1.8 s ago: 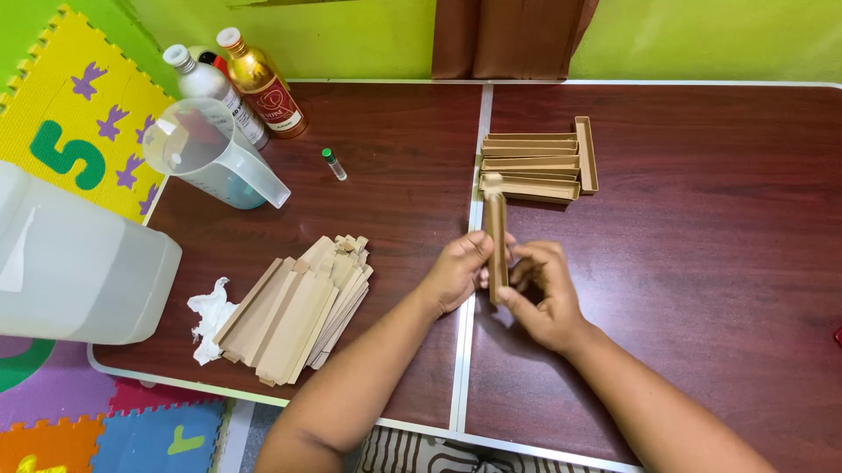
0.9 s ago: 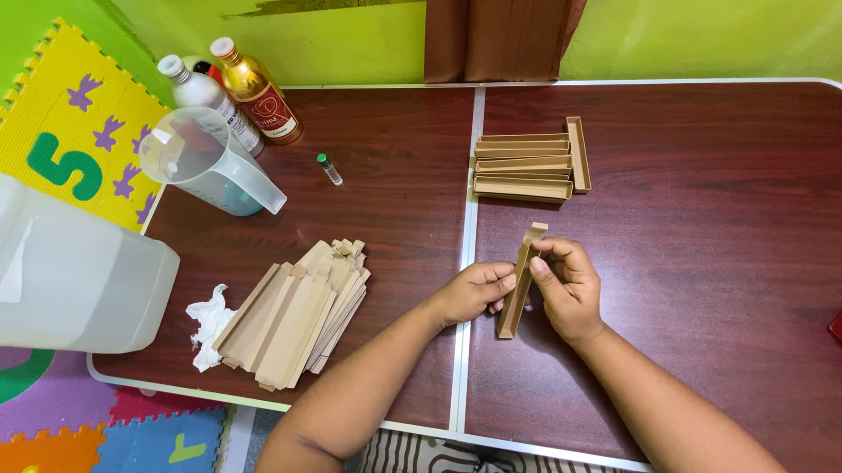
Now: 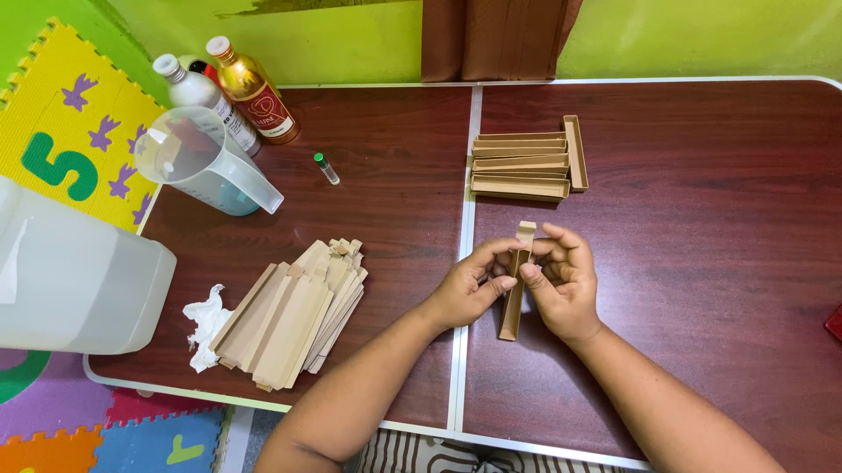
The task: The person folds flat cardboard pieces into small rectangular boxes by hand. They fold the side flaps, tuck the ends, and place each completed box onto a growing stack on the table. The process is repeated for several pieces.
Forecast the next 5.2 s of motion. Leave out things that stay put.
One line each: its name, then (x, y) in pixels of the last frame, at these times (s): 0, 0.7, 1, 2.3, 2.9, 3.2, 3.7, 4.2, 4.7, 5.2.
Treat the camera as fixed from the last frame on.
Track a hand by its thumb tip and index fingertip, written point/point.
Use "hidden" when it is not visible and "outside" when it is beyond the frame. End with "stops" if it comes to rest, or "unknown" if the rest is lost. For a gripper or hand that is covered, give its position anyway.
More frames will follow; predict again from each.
left hand: (515, 276)/(523, 240) (515, 282)/(509, 232) (514, 278)/(517, 243) (517, 282)/(522, 246) (520, 284)/(525, 247) (519, 283)/(522, 245) (523, 284)/(525, 247) (513, 270)/(510, 234) (496, 251)/(497, 233) (494, 249)/(496, 233)
right hand: (523, 268)/(546, 226) (527, 266)/(534, 246) (527, 262)/(535, 248) (531, 261)/(540, 251) (534, 257)/(541, 251) (533, 259)/(552, 238) (538, 255)/(552, 241) (523, 257)/(532, 236) (492, 296)/(505, 238) (499, 289)/(503, 249)

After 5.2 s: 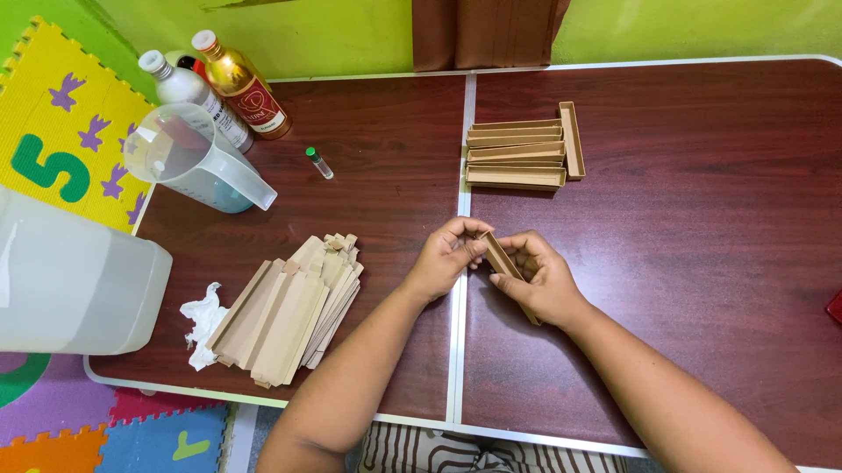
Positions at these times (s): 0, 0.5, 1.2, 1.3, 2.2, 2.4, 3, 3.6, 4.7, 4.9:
narrow brown cardboard box: (510, 276) (491, 217) (505, 217) (505, 216) (493, 217) (490, 219) (484, 228) (502, 271) (498, 257) (498, 254)
left hand: (489, 241)/(490, 225) (441, 208)/(441, 198) (462, 231)/(459, 216) (464, 233)/(459, 217) (450, 220)/(451, 201) (449, 222)/(448, 198) (507, 266)/(511, 248) (505, 278)/(510, 252) (507, 264)/(511, 248) (494, 255)/(499, 240)
right hand: (494, 281)/(498, 240) (526, 237)/(536, 213) (543, 223)/(557, 201) (543, 222)/(557, 202) (536, 230)/(549, 208) (527, 239)/(543, 219) (504, 268)/(528, 250) (517, 278)/(520, 264) (506, 277)/(502, 263) (511, 264)/(501, 250)

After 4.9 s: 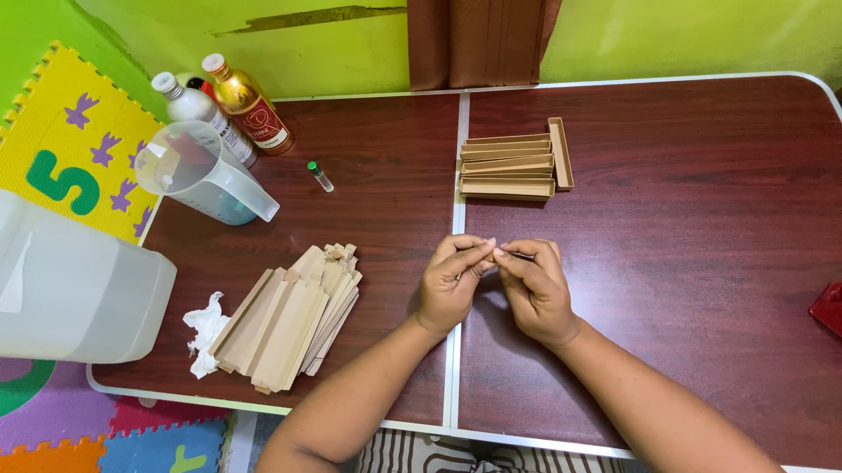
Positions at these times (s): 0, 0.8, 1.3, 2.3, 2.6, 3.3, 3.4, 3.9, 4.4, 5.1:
narrow brown cardboard box: (492, 258) (493, 252) (529, 255) (480, 225) (487, 224) (492, 223) (488, 224) (493, 225) (494, 224) (483, 233)
left hand: (489, 258)/(493, 244) (490, 257)/(487, 245) (494, 256)/(490, 247) (426, 215)/(423, 213) (433, 217)/(430, 213) (449, 228)/(438, 206) (443, 226)/(435, 204) (446, 231)/(444, 210) (450, 235)/(440, 215) (441, 237)/(436, 223)
right hand: (505, 267)/(495, 253) (503, 260)/(495, 256) (503, 259)/(494, 259) (519, 246)/(527, 222) (524, 241)/(536, 217) (530, 232)/(538, 215) (525, 238)/(534, 218) (530, 234)/(533, 221) (533, 235)/(538, 220) (523, 248)/(528, 232)

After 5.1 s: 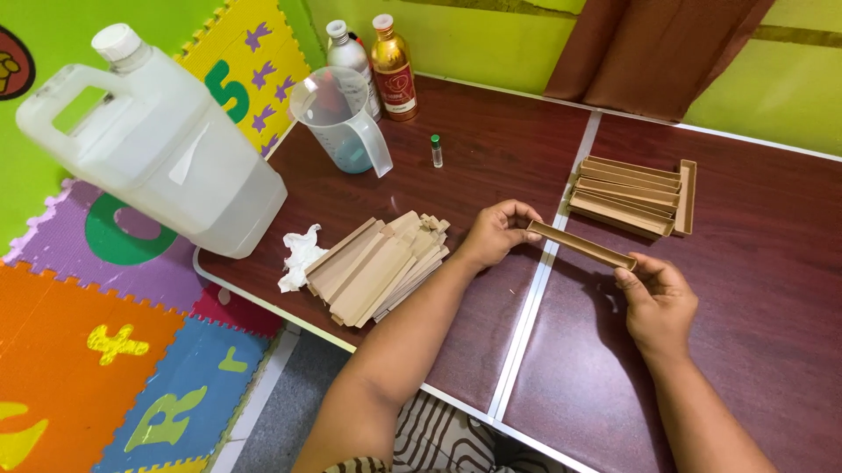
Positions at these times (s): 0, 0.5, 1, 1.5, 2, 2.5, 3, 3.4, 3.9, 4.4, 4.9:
narrow brown cardboard box: (581, 246) (584, 236) (630, 176) (628, 182) stops
brown cardboard box blank with end tabs: (371, 279) (371, 279) (371, 279) (371, 279) (371, 279) (371, 279) (371, 279) (371, 279) (371, 279) (382, 271) (456, 274)
left hand: (538, 236)/(539, 221) (540, 233)/(536, 217) (536, 217)/(528, 192) (536, 217)/(531, 197) (537, 218)/(532, 197) (537, 217)/(532, 197) (539, 220)/(534, 200) (555, 236)/(560, 213) (515, 264)/(504, 232) (374, 278)/(360, 254) (436, 276)/(415, 250)
right hand: (620, 271)/(630, 258) (626, 258)/(636, 236) (665, 195)/(675, 182) (663, 196)/(673, 188) (666, 198)/(675, 183) (664, 203)/(689, 164) (541, 324)/(552, 262) (526, 333)/(536, 284) (527, 330)/(537, 285) (523, 329)/(527, 289) (528, 337)/(532, 292)

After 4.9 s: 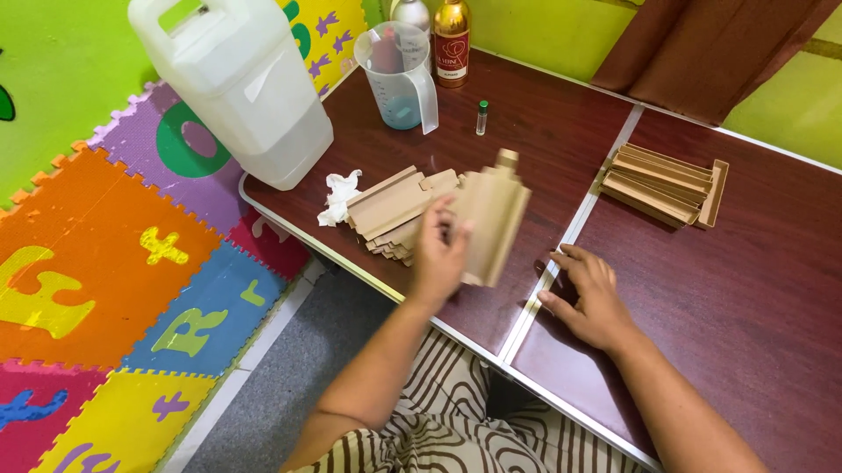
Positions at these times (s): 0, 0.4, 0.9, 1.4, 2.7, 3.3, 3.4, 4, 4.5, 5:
brown cardboard box blank with end tabs: (488, 225) (561, 246) (536, 241) (518, 233) (542, 252) (538, 255) (538, 255) (535, 258) (531, 260) (527, 267)
left hand: (468, 225)/(453, 198) (545, 250)/(531, 234) (527, 253)/(520, 248) (513, 241)/(505, 235) (536, 255)/(540, 246) (532, 263)/(535, 255) (532, 265)/(536, 257) (533, 256)/(535, 258) (532, 250)/(532, 255) (520, 238)/(524, 237)
right hand: (542, 299)/(552, 259) (563, 275)/(564, 266) (552, 297)/(555, 284) (559, 284)/(562, 294) (556, 289)/(554, 262) (549, 288)/(546, 266) (549, 288)/(546, 266) (537, 293)/(539, 276) (544, 294)/(561, 270) (540, 296)/(541, 280)

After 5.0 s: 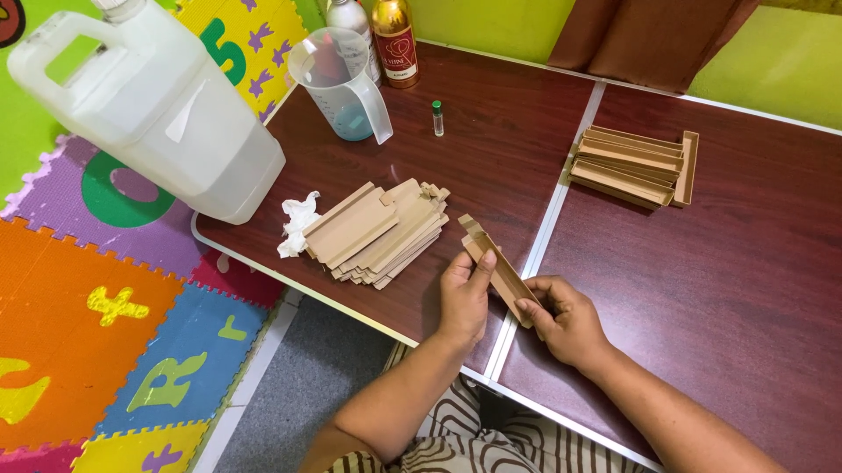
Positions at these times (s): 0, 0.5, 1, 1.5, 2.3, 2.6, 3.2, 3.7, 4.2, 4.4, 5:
left hand: (491, 248)/(495, 245) (486, 247)/(490, 245) (484, 245)/(489, 247) (504, 258)/(501, 256) (506, 257)/(503, 266) (501, 263)/(508, 258) (490, 252)/(512, 247) (496, 256)/(503, 260) (518, 272)/(510, 275) stops
right hand: (521, 304)/(520, 286) (525, 303)/(530, 277) (525, 302)/(531, 277) (526, 302)/(531, 282) (523, 303)/(517, 270) (521, 304)/(514, 271) (523, 304)/(518, 268) (521, 310)/(514, 276) (529, 302)/(525, 265) (527, 302)/(521, 265) (515, 311)/(512, 268)

